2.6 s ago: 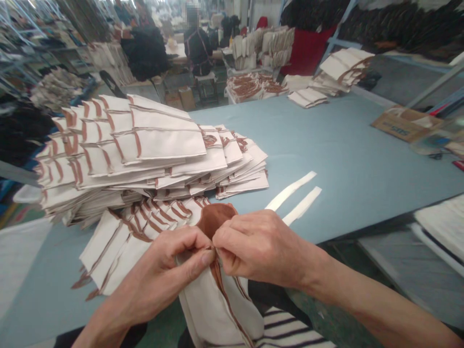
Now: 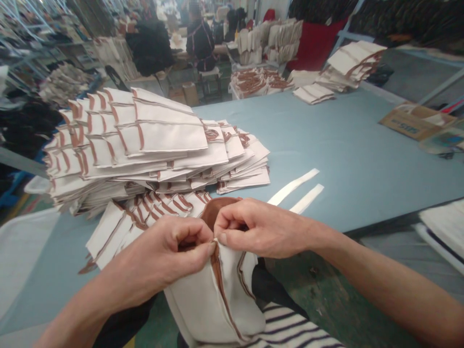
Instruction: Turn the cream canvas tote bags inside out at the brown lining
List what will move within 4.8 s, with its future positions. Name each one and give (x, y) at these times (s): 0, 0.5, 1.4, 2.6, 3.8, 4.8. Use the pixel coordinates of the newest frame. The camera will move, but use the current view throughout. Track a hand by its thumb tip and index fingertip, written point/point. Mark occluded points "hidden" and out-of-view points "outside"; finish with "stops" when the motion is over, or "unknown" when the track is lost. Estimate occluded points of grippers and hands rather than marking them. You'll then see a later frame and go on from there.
cream canvas tote bag with brown lining: (215, 282) (216, 283) (216, 282) (212, 283) (204, 266) (203, 247)
left hand: (213, 248)/(199, 265) (200, 241)/(198, 259) (201, 248)/(212, 250) (190, 259)/(214, 244) (210, 247)/(178, 258) (205, 207)/(190, 235)
right hand: (222, 243)/(227, 251) (224, 247)/(219, 249) (224, 248)/(224, 252) (213, 250)/(221, 250) (217, 246)/(219, 253) (221, 214)/(223, 224)

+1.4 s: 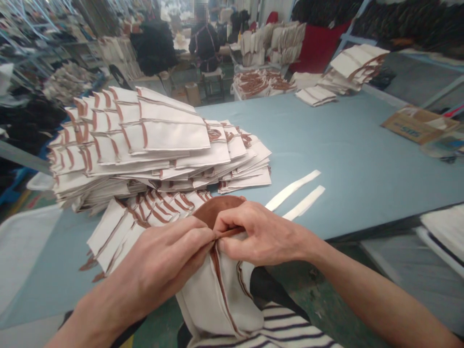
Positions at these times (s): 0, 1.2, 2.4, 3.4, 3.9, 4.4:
cream canvas tote bag with brown lining: (219, 278) (215, 279) (208, 261) (207, 244) stops
left hand: (205, 244)/(215, 247) (194, 255)/(218, 241) (216, 243)/(182, 254) (210, 204)/(193, 232) (210, 203)/(192, 229) (209, 202)/(196, 234)
right hand: (227, 245)/(227, 249) (217, 247)/(224, 247) (221, 243)/(223, 249) (224, 211)/(227, 221) (213, 212)/(229, 217) (208, 214)/(226, 221)

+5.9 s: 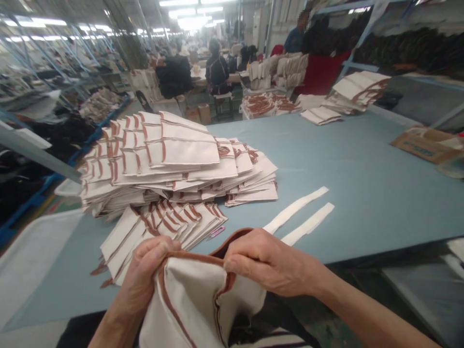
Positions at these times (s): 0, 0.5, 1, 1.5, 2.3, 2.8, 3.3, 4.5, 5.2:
cream canvas tote bag with brown lining: (199, 298) (210, 297) (236, 280) (224, 266) (223, 268) (242, 273) (246, 268) (224, 257) (217, 240)
left hand: (175, 244)/(159, 270) (178, 270)/(156, 298) (199, 245)/(181, 276) (212, 244)/(202, 266) (183, 213)/(195, 244) (227, 245)/(228, 248) (230, 234)/(224, 245) (216, 221)/(209, 243) (215, 226)/(219, 245)
right hand: (221, 260)/(236, 288) (240, 249)/(253, 269) (254, 230)/(261, 242) (247, 224)/(254, 239) (243, 210)/(243, 221) (246, 212)/(245, 220) (249, 211)/(247, 218) (237, 215)/(238, 216) (232, 244)/(223, 238)

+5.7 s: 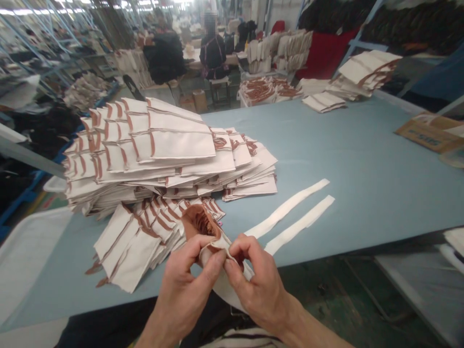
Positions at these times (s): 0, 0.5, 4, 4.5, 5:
right hand: (227, 259)/(230, 263) (223, 264)/(227, 269) (271, 298)/(274, 303) (269, 257)/(268, 257) (245, 239)/(248, 236)

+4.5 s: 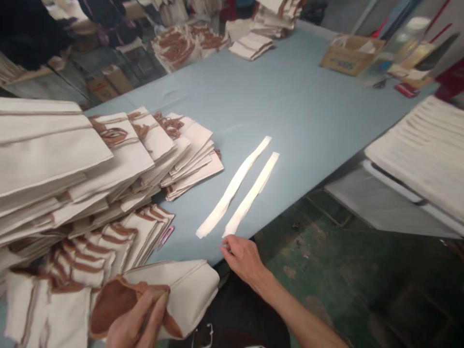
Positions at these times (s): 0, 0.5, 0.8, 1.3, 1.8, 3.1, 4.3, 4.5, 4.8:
cream canvas tote bag with brown lining: hidden hidden (135, 303) (145, 284) (170, 267) stops
white strip: (233, 185) (233, 185) (233, 185) (233, 185) (235, 182) (237, 180) (244, 177) (248, 172) (261, 140)
right hand: (224, 248)/(224, 247) (201, 237)/(205, 231) (204, 235)/(207, 230) (205, 230)/(207, 226) (207, 223)/(211, 228) (214, 223)/(217, 223) (250, 146)/(250, 148) (253, 137)/(253, 139) (263, 115)/(260, 119)

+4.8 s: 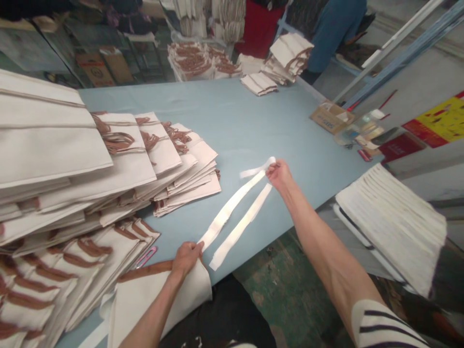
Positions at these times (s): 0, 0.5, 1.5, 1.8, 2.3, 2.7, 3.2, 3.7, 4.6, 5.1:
cream canvas tote bag with brown lining: (160, 302) (160, 302) outside outside outside outside outside outside outside outside
white strip: (260, 169) (245, 173) (180, 285) (140, 305) (149, 336) outside outside outside outside outside
left hand: (204, 245)/(201, 246) (191, 253)/(190, 266) (133, 310)/(167, 279) (125, 332)/(157, 306) outside outside outside outside outside outside
right hand: (271, 153)/(267, 155) (242, 169)/(244, 179) (189, 315)/(194, 321) (208, 313)/(209, 321) outside outside outside outside outside outside

